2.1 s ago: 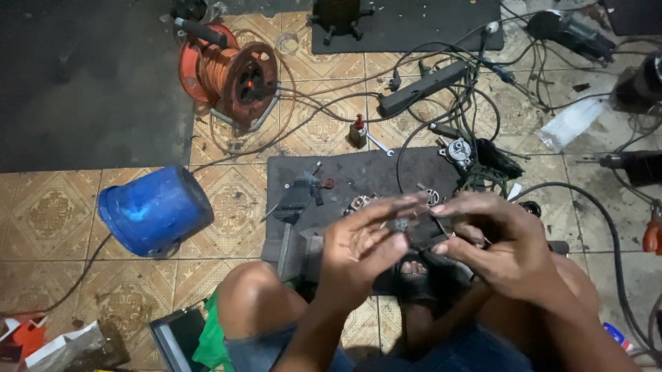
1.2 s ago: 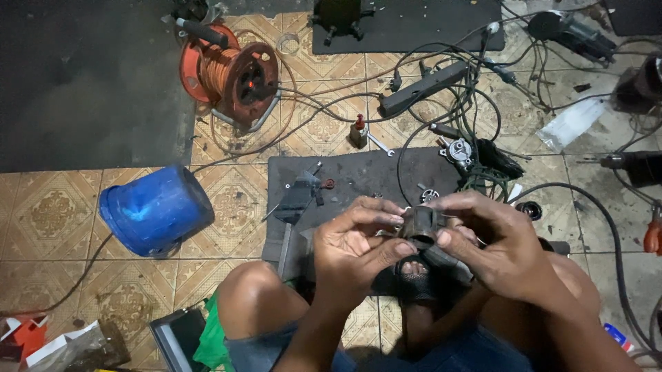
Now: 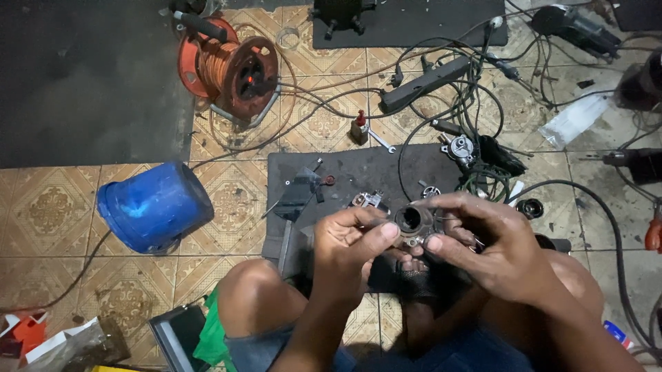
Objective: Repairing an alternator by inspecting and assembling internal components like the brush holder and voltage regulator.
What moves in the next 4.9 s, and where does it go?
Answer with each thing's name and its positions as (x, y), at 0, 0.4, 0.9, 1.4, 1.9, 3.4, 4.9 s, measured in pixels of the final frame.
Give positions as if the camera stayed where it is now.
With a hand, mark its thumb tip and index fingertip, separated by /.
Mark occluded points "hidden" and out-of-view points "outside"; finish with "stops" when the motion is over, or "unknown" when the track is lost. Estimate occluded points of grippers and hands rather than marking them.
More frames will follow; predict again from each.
small dark alternator brush holder: (413, 223) (416, 222) (415, 222) (419, 226) (420, 225) (398, 204) (397, 203)
thin metal wire pin: (446, 218) (448, 219) (447, 219) (450, 219) (447, 219) (433, 228) (434, 230)
left hand: (388, 232)/(391, 227) (390, 232)/(392, 232) (388, 232)/(394, 231) (394, 241)/(391, 227) (395, 246)/(385, 228) (403, 232)/(393, 187) (402, 231)/(392, 189)
right hand: (431, 246)/(424, 209) (432, 244)/(420, 208) (431, 243)/(421, 208) (437, 239)/(427, 203) (438, 240)/(426, 200) (428, 248)/(418, 195) (425, 249)/(417, 192)

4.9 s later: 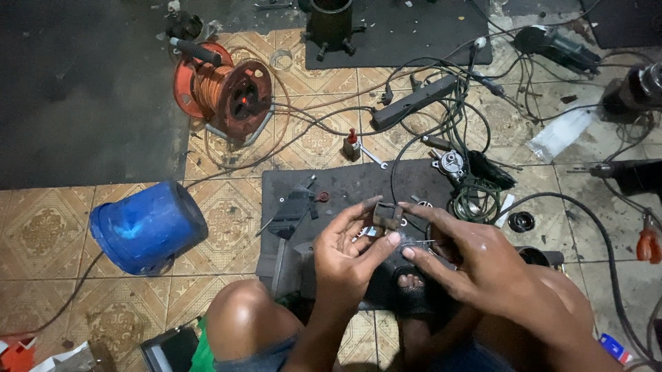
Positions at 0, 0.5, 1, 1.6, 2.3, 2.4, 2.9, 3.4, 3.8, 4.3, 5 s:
right hand: (415, 260)/(406, 205) (414, 259)/(405, 207) (415, 260)/(406, 208) (415, 260)/(407, 208) (414, 262)/(406, 210) (415, 261)/(403, 212) (413, 266)/(399, 226) (414, 266)/(404, 216) stops

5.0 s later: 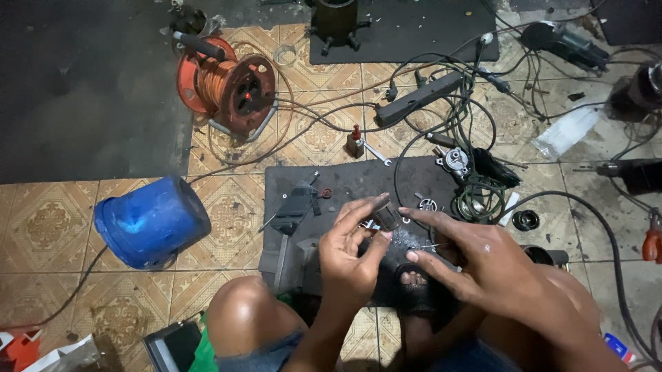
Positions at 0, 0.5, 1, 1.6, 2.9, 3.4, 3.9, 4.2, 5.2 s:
small dark alternator brush holder: (387, 217) (387, 215) (390, 215) (391, 215) (390, 216) (390, 216) (390, 216) (390, 216) (419, 224)
left hand: (387, 238)/(387, 202) (389, 237)/(388, 202) (389, 239)/(390, 201) (391, 239)/(392, 201) (392, 240)/(390, 203) (393, 240)/(390, 203) (391, 240)/(390, 201) (391, 240)/(389, 204) (410, 251)/(401, 217)
right hand: (419, 264)/(409, 212) (420, 264)/(409, 212) (423, 262)/(415, 213) (422, 262)/(416, 214) (421, 261)/(413, 212) (420, 262)/(413, 214) (420, 262)/(412, 213) (420, 262)/(412, 212) (433, 237)/(408, 210)

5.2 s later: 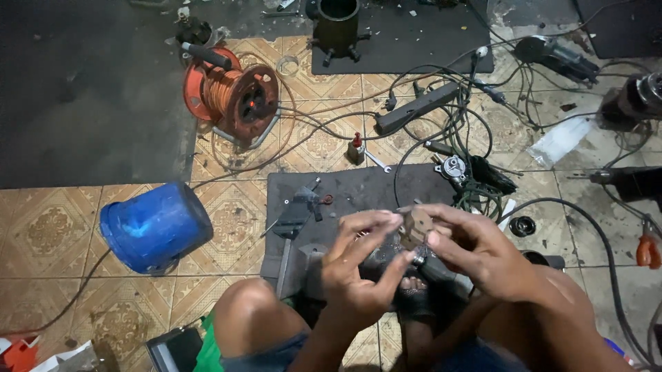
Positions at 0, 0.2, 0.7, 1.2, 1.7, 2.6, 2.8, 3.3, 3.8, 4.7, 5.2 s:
small dark alternator brush holder: (416, 228) (410, 234) (398, 237) (407, 228) (401, 233) (390, 247) (394, 251) (418, 245) (396, 233) (390, 231) (391, 230)
thin metal wire pin: hidden hidden (438, 232) hidden hidden hidden hidden hidden hidden (450, 242) (442, 238)
left hand: (408, 254)/(398, 221) (409, 256)/(406, 233) (383, 231)/(382, 207) (396, 248)/(391, 223) (393, 248)/(382, 220) (380, 250)/(367, 217) (385, 254)/(374, 239) (395, 258)/(396, 237) (402, 249)/(397, 230) (393, 252)/(387, 224) (391, 245)/(390, 224)
right hand: (430, 240)/(405, 215) (423, 249)/(402, 226) (433, 247)/(424, 214) (431, 228)/(410, 213) (427, 236)/(407, 221) (431, 253)/(428, 243) (424, 266)/(416, 219) (425, 264)/(424, 227) (444, 226)/(415, 207) (430, 242)/(443, 224) (424, 237)/(436, 232)

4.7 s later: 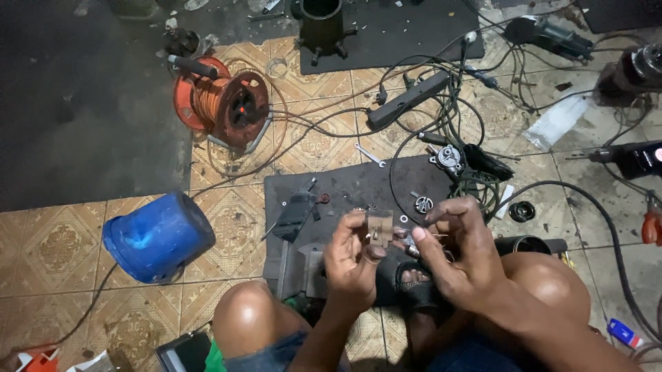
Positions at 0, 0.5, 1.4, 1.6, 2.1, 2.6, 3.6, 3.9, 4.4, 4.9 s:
small dark alternator brush holder: (380, 228) (381, 227) (382, 224) (383, 222) (390, 224) (390, 224) (397, 226) (393, 224) stops
thin metal wire pin: (439, 236) (431, 233) (414, 235) (423, 234) (405, 228) (403, 228) hidden hidden hidden hidden
left hand: (384, 249)/(376, 221) (382, 242)/(380, 221) (386, 239)/(379, 217) (386, 240)/(377, 214) (391, 240)/(383, 220) (386, 242)/(383, 222) (393, 245)/(385, 226) (397, 243)/(379, 220) (385, 241)/(379, 216) (392, 241)/(381, 222)
right hand: (420, 236)/(431, 218) (413, 232)/(425, 227) (408, 235)/(419, 232) (410, 234)/(419, 233) (411, 229)/(424, 222) (408, 228)/(422, 222) (411, 228)/(423, 225) (410, 224)/(422, 222) (407, 232)/(415, 230) (406, 231)/(417, 231)

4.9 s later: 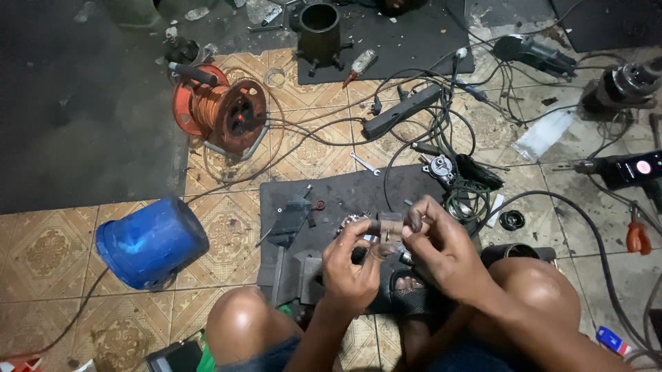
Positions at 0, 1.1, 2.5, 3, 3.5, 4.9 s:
small dark alternator brush holder: (389, 227) (392, 228) (372, 221) (379, 220) stops
left hand: (390, 245)/(379, 225) (389, 247)/(383, 224) (374, 236)/(368, 217) (380, 235)/(372, 215) stops
right hand: (403, 235)/(414, 234) (408, 235)/(410, 233) (533, 180)/(549, 160) unknown

